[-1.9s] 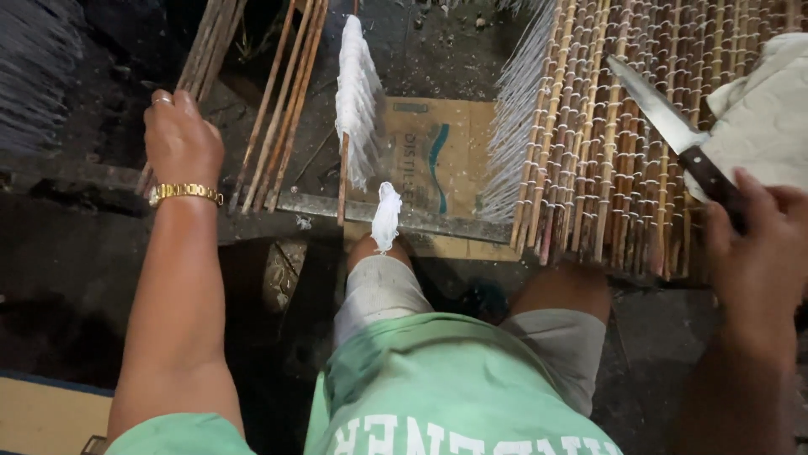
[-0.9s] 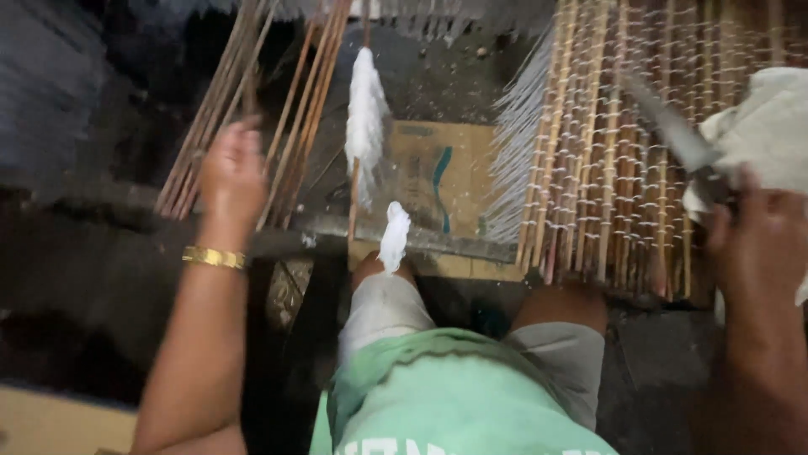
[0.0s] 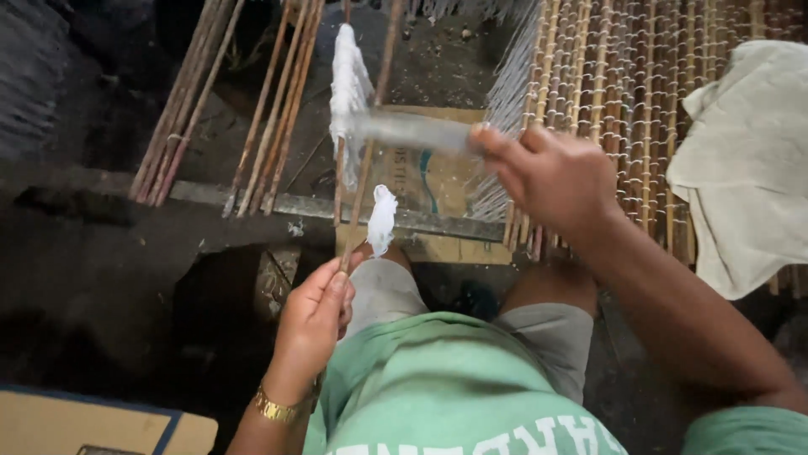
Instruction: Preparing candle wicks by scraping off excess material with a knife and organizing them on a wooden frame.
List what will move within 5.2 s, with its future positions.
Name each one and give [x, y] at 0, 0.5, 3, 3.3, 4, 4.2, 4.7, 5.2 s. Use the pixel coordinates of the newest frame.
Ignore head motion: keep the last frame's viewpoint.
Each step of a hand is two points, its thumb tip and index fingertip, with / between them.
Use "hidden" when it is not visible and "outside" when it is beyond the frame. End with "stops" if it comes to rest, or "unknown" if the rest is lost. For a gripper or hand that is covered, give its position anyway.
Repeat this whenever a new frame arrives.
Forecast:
knife with dark wooden handle: [462, 139] [489, 138] [713, 151] [681, 125] [592, 53] [457, 233] [446, 228] [453, 195]
thin brown wooden stick: [367, 158] [395, 162] hidden hidden hidden hidden hidden hidden
thin brown wooden stick: hidden hidden [223, 87] [212, 71] [414, 191] [394, 187] [378, 184] [377, 182]
left hand: [343, 275]/[360, 253] [345, 302]/[365, 283] [211, 127]/[216, 117] [212, 114]/[215, 99] [370, 301]/[383, 308] [358, 295]/[367, 277] [339, 302]/[354, 283] [337, 308]/[346, 281]
right hand: [481, 162]/[475, 133] [518, 167]/[508, 137] [712, 198]/[726, 170] [735, 199]/[730, 229] [612, 84]/[607, 49] [485, 260]/[455, 228] [474, 241]/[450, 219] [497, 219]/[480, 195]

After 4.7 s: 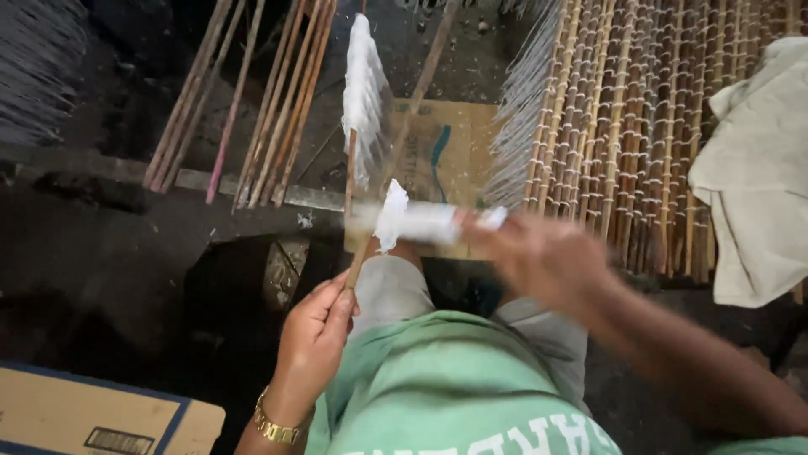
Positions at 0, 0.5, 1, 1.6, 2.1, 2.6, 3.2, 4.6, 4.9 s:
knife with dark wooden handle: [457, 224] [466, 191] [483, 161] [434, 209] [484, 125] [433, 216] [452, 223] [465, 210] [655, 67]
thin brown wooden stick: [389, 177] [389, 176] [396, 183] [339, 169] [383, 178] [374, 184] [390, 186] [405, 183] [425, 174]
left hand: [347, 296]/[362, 277] [345, 301]/[354, 274] [351, 292]/[361, 278] [331, 273]/[338, 266] [349, 295]/[360, 280] [347, 294]/[366, 270] [352, 300]/[366, 273] [338, 297]/[343, 266] [348, 305]/[344, 278]
right hand: [486, 239]/[461, 215] [510, 217]/[493, 191] [530, 194]/[503, 164] [454, 225]/[438, 198] [544, 149]/[512, 119] [458, 236]/[449, 205] [463, 243]/[477, 213] [509, 236]/[481, 193] [660, 97]/[659, 55]

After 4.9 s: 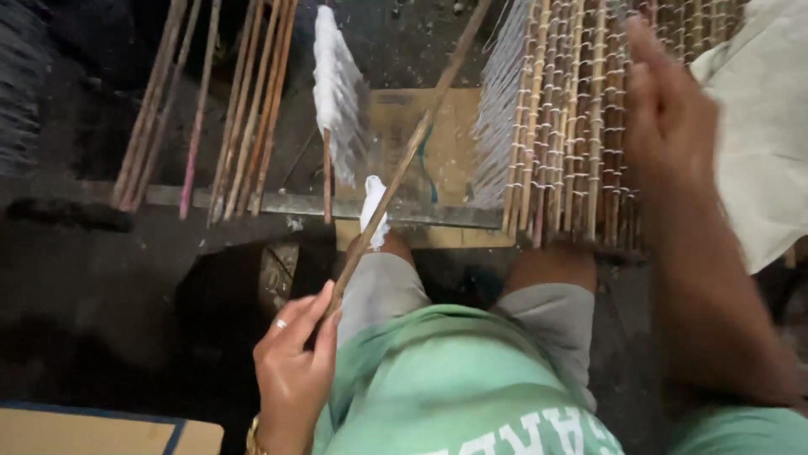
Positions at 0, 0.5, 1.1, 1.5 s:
knife with dark wooden handle: [631, 38] [506, 105] [484, 168] [483, 199]
thin brown wooden stick: [403, 171] [440, 199] [385, 203] [361, 208]
left hand: [335, 313]/[328, 286] [391, 285]/[405, 299] [360, 268]/[385, 259] [347, 249]/[381, 241]
right hand: [639, 70]/[635, 24] [483, 136]/[500, 70] [532, 173]/[511, 141] [517, 221]/[492, 194]

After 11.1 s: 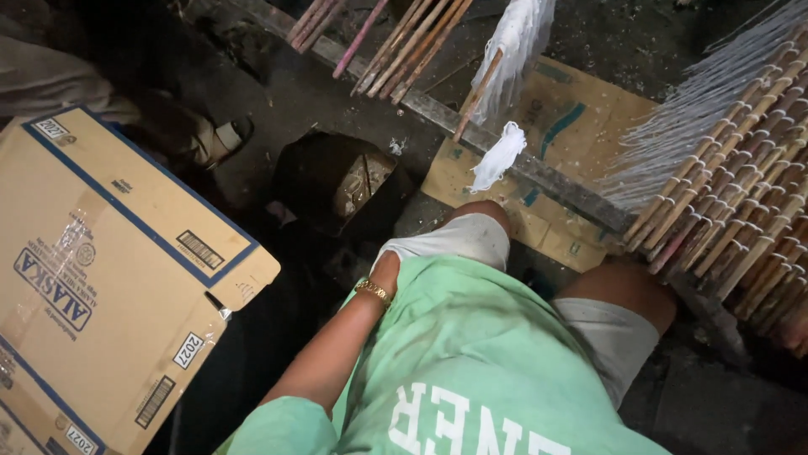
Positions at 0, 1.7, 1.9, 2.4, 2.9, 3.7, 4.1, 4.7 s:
knife with dark wooden handle: hidden hidden hidden [564, 227] [593, 234] [732, 166] [785, 133] [688, 116]
thin brown wooden stick: hidden [565, 236] [550, 222] [512, 188] [512, 195] [500, 210] [484, 237] [497, 226]
left hand: [402, 270]/[404, 272] [531, 285]/[554, 223] [505, 264]/[540, 236] [499, 211]/[496, 231] [493, 213]/[516, 208] [482, 220]/[498, 241] [489, 242]/[513, 234] [486, 233]/[509, 226]

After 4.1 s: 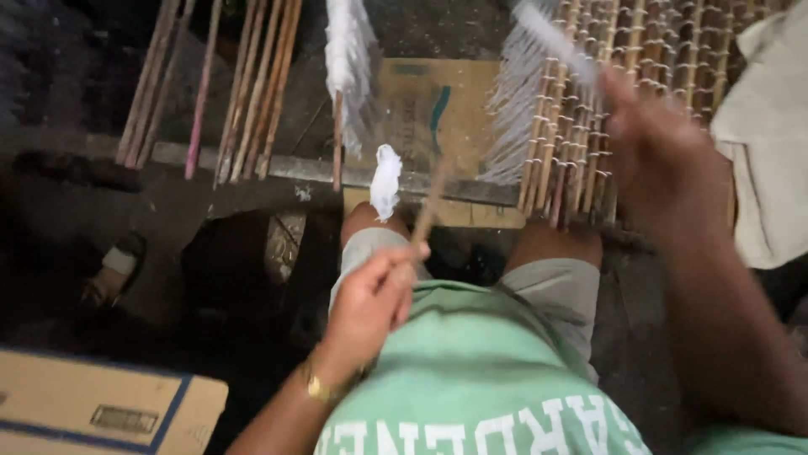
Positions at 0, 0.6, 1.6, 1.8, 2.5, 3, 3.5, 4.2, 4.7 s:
knife with dark wooden handle: [591, 73] [516, 85] [480, 246] [598, 85] [494, 204] [502, 155] [492, 207] [515, 166] [722, 79]
thin brown wooden stick: [404, 265] [412, 247] [411, 218] [418, 234] [415, 220] [465, 213] [430, 189] [424, 177] [286, 143]
left hand: [410, 268]/[429, 249] [405, 260]/[423, 241] [393, 250]/[413, 229] [396, 262]/[422, 242] [395, 251]/[412, 253] [427, 252]/[444, 227] [402, 256]/[427, 252] [399, 249]/[433, 249] [293, 167]/[281, 118]
right hand: [616, 123]/[600, 87] [549, 140]/[529, 93] [528, 237]/[486, 209] [619, 149]/[615, 133] [543, 211]/[510, 176] [539, 161]/[490, 164] [531, 227]/[498, 182] [544, 201]/[538, 185] [704, 94]/[724, 62]

